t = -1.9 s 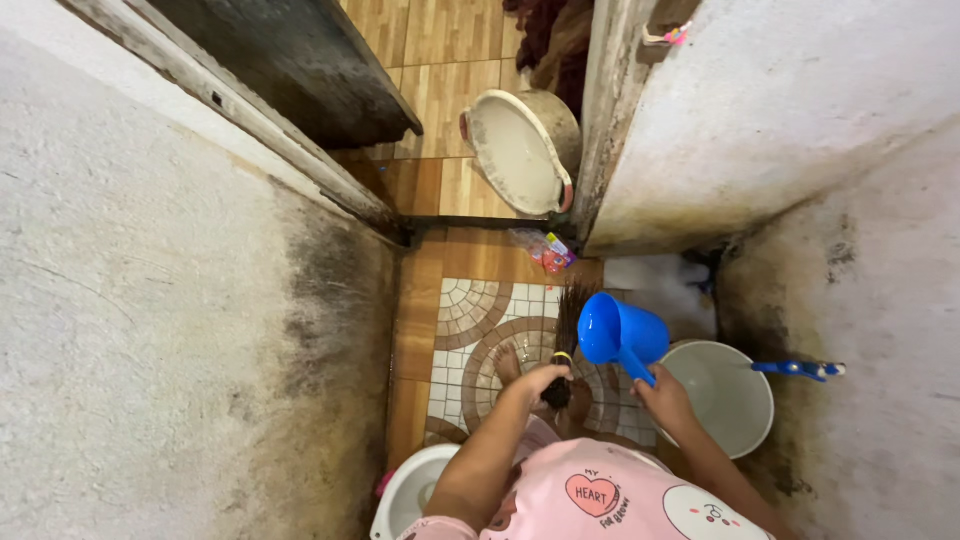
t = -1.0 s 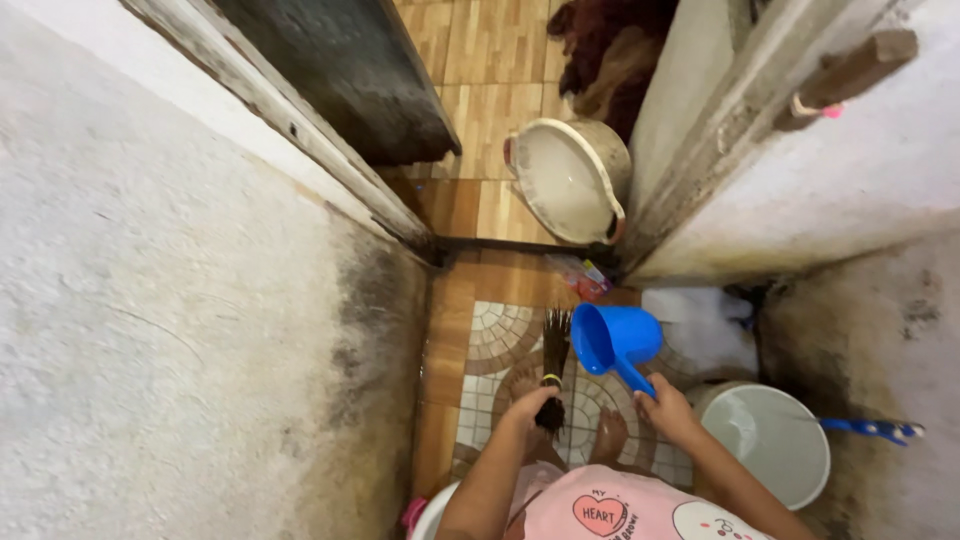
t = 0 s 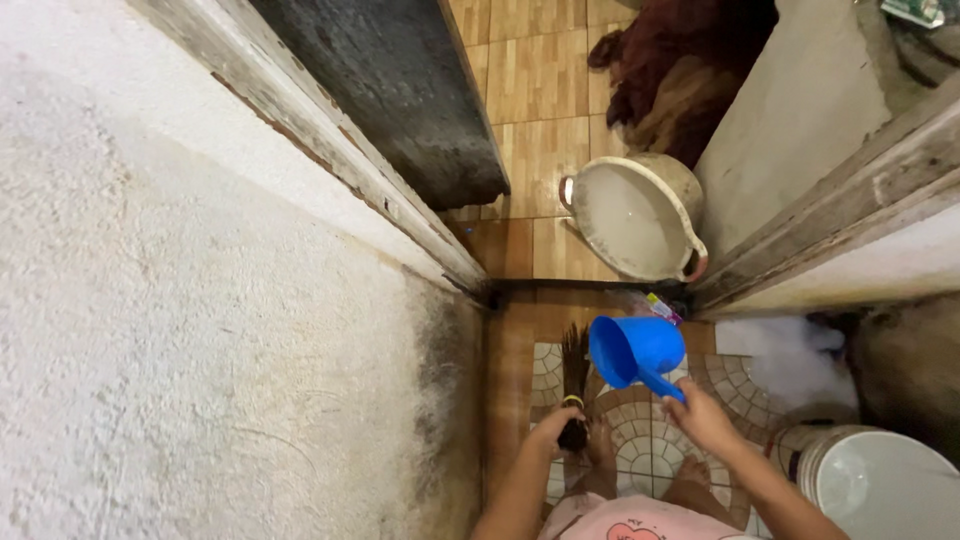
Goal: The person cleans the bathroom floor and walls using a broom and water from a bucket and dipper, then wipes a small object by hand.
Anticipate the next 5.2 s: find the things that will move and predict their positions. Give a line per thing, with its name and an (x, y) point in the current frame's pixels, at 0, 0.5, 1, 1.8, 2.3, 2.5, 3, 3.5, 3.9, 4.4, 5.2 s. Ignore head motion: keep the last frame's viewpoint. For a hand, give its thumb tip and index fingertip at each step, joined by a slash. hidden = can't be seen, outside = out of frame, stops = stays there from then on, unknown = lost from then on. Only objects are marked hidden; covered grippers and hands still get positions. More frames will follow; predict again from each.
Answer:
brown stick broom with yellow band: (574, 386) (574, 372) (534, 363) (551, 358) (603, 353) (601, 353) (564, 356) (640, 355) (700, 363) (718, 422) (821, 456)
blue plastic water dipper: (636, 353) (635, 333) (591, 322) (558, 292) (623, 292) (628, 290) (651, 328) (747, 381) (810, 419) (905, 482) (867, 497)
left hand: (589, 409)/(588, 406) (587, 396)/(582, 385) (562, 390)/(541, 377) (579, 378)/(574, 380) (613, 379)/(602, 365) (607, 378)/(605, 367) (592, 391)/(565, 376) (666, 406)/(634, 375) (720, 409)/(688, 380) (723, 483)/(692, 438) (805, 506)/(784, 462)
right hand: (667, 397)/(672, 399) (664, 377)/(675, 377) (621, 362)/(630, 358) (580, 337)/(590, 333) (644, 357)/(651, 353) (663, 361)/(664, 357) (685, 377)/(690, 379) (770, 439)/(774, 437) (836, 492)/(835, 490) outside/(905, 539) (848, 502)/(861, 499)

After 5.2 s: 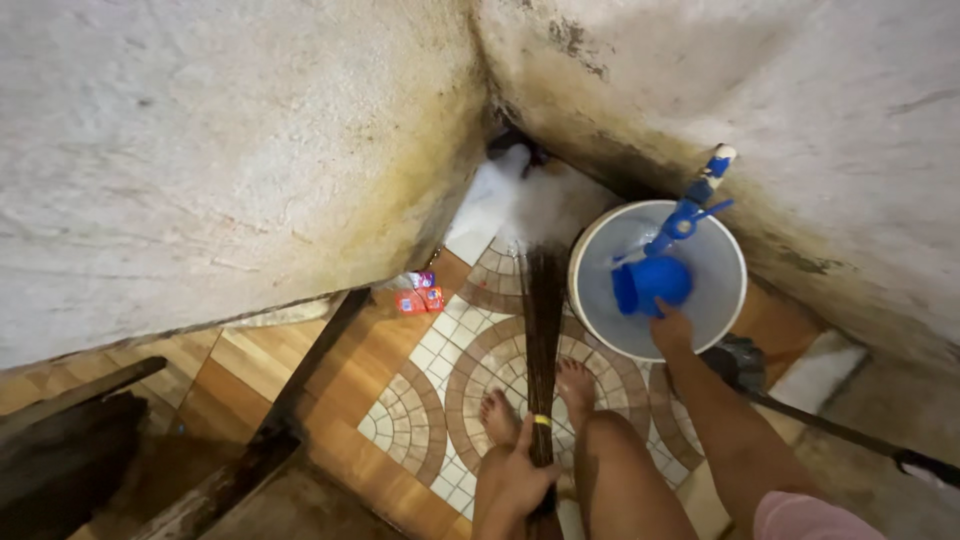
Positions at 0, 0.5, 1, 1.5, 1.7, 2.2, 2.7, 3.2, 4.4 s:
brown stick broom with yellow band: (542, 375) (525, 376) (511, 401) (437, 505) outside outside outside outside (362, 507)
blue plastic water dipper: (653, 285) (620, 273) (621, 289) (589, 349) (537, 398) (368, 524) outside outside (303, 507)
left hand: (557, 472)/(525, 416) (523, 479)/(502, 422) (522, 520)/(493, 449) outside/(427, 533) outside outside outside outside outside/(379, 524)
right hand: (645, 308)/(653, 290) (614, 304)/(628, 296) (645, 335)/(648, 324) (655, 439)/(634, 407) (617, 476)/(602, 446) outside outside outside outside/(364, 514)

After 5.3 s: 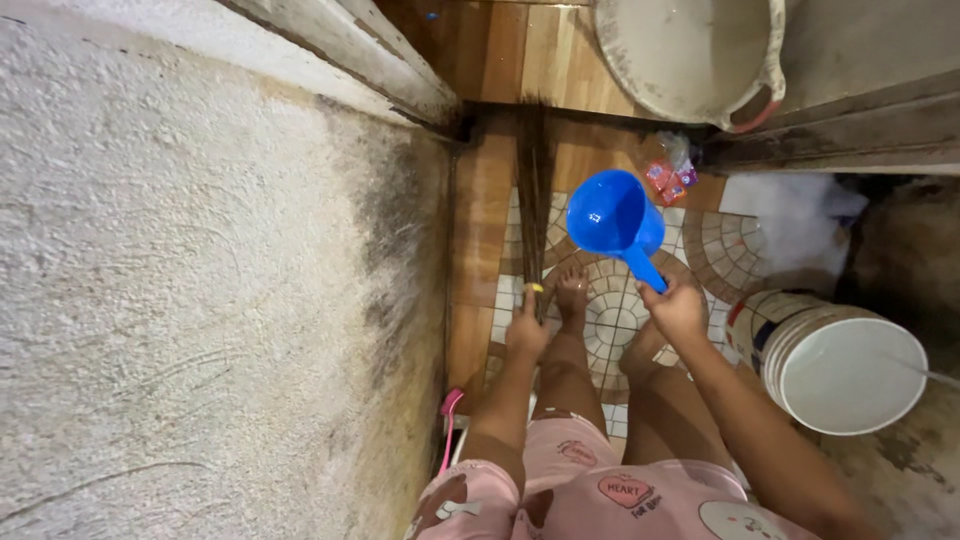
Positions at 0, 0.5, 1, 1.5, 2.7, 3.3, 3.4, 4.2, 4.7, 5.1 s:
brown stick broom with yellow band: (534, 225) (508, 240) (552, 218) (617, 239) (535, 223) (576, 255) (546, 253) (561, 282) (634, 306) (602, 317)
blue plastic water dipper: (615, 220) (609, 196) (628, 199) (682, 202) (616, 200) (628, 213) (617, 211) (616, 253) (732, 294) (794, 322)
left hand: (550, 324)/(527, 284) (545, 317)/(514, 287) (584, 269)/(557, 251) (620, 293)/(604, 254) (563, 293)/(537, 260) (584, 337)/(563, 294) (560, 348)/(536, 309) (571, 371)/(557, 333) (612, 383)/(609, 344) (598, 389)/(578, 349)
right hand: (641, 286)/(652, 276) (623, 257)/(622, 248) (640, 260)/(645, 248) (683, 261)/(689, 248) (633, 263)/(639, 246) (649, 279)/(651, 279) (638, 278)/(644, 269) (627, 311)/(636, 300) (723, 353)/(736, 344) (774, 380)/(787, 371)

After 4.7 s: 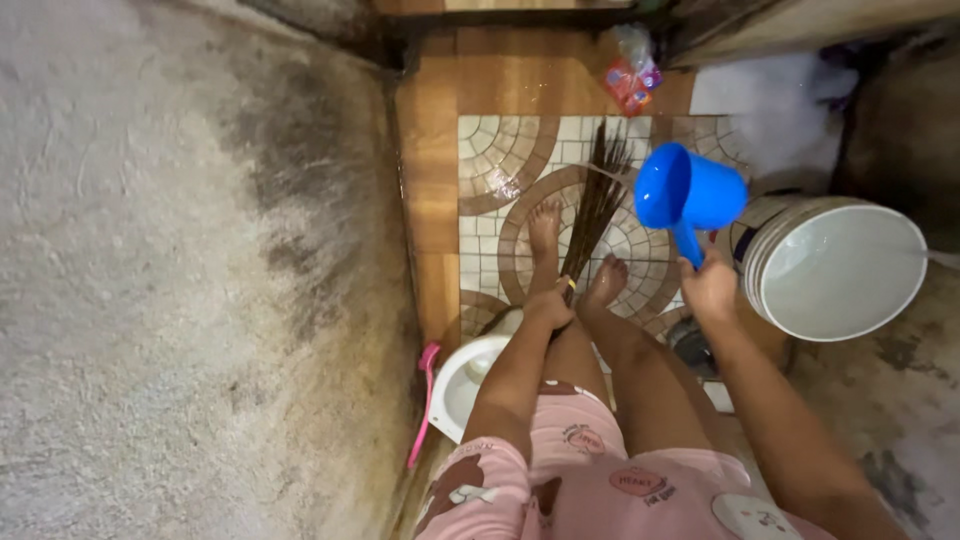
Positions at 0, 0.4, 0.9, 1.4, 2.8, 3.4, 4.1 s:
brown stick broom with yellow band: (590, 225) (549, 238) (579, 222) (721, 223) (778, 238) (701, 254) (717, 219)
blue plastic water dipper: (689, 192) (759, 214) (752, 225) (833, 238) (888, 245) (818, 279) (798, 237)
left hand: (572, 312)/(567, 271) (551, 317)/(528, 277) (621, 277)/(586, 250) (732, 291)/(702, 254) (744, 301)/(737, 254) (663, 329)/(657, 282) (668, 286)/(667, 241)
right hand: (683, 260)/(697, 250) (739, 283)/(754, 271) (728, 291)/(740, 286) (788, 305)/(800, 300) (814, 326)/(831, 319) (791, 289)/(801, 289) (779, 252)/(782, 245)

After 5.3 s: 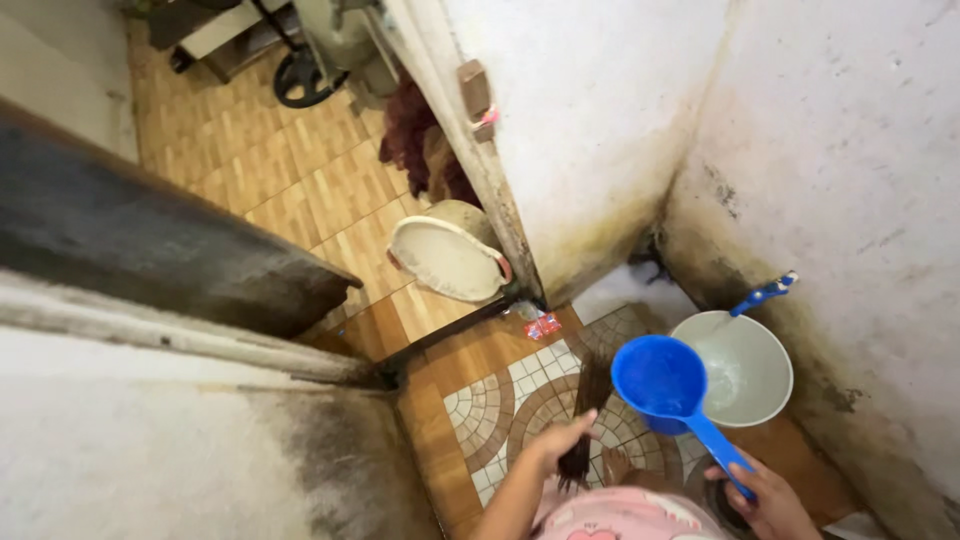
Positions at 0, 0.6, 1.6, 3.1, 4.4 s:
brown stick broom with yellow band: (585, 417) (575, 438) (576, 442) (564, 424) (539, 439)
blue plastic water dipper: (665, 387) (609, 387) (637, 397) (639, 391) (595, 399)
left hand: (594, 411)/(599, 432) (591, 402)/(593, 422) (589, 404)/(595, 428) (574, 465)/(572, 453) (551, 475)/(549, 466)
right hand: (730, 460)/(710, 440) (696, 461)/(677, 436) (675, 458)/(679, 457) (674, 460)/(679, 456) (637, 459)/(635, 449)

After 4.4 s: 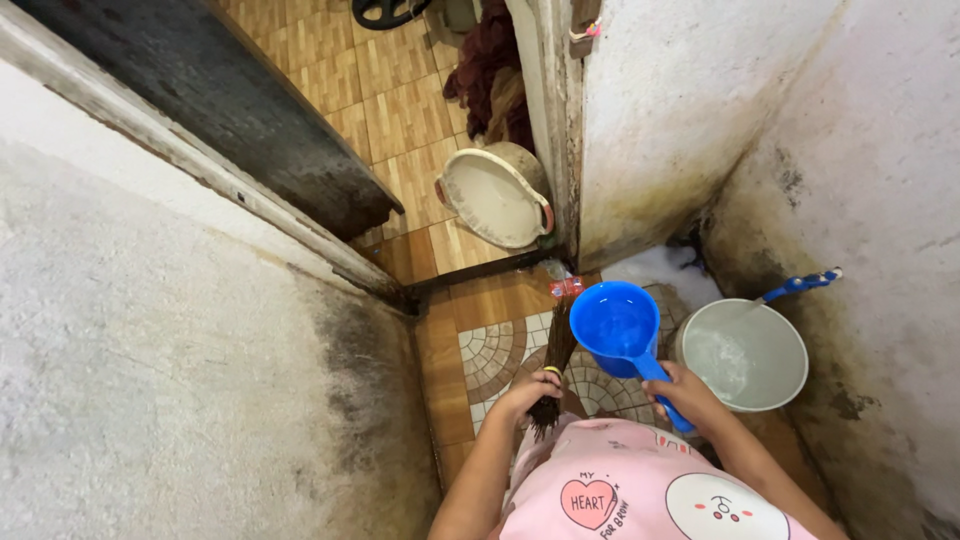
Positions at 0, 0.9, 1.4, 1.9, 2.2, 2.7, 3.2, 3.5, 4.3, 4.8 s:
brown stick broom with yellow band: (555, 360) (554, 361) (554, 361) (552, 359) (551, 365) (535, 370) (489, 369) (456, 363) (405, 342) (397, 325)
blue plastic water dipper: (618, 330) (621, 330) (619, 327) (614, 319) (613, 324) (588, 317) (538, 307) (500, 294) (432, 265) (410, 255)
left hand: (559, 393)/(559, 385) (559, 389)/(557, 382) (561, 386)/(560, 378) (556, 388)/(555, 379) (554, 391)/(553, 383) (544, 395)/(541, 388) (507, 392)/(505, 386) (478, 383)/(477, 378) (422, 351)/(420, 349) (412, 333)/(410, 330)
right hand: (645, 387)/(645, 381) (648, 383)/(650, 381) (646, 383)/(649, 377) (644, 376)/(645, 372) (643, 379)/(642, 370) (620, 374)/(616, 361) (585, 352)/(570, 333) (542, 340)/(525, 318) (459, 310)/(454, 303) (432, 299)/(429, 281)

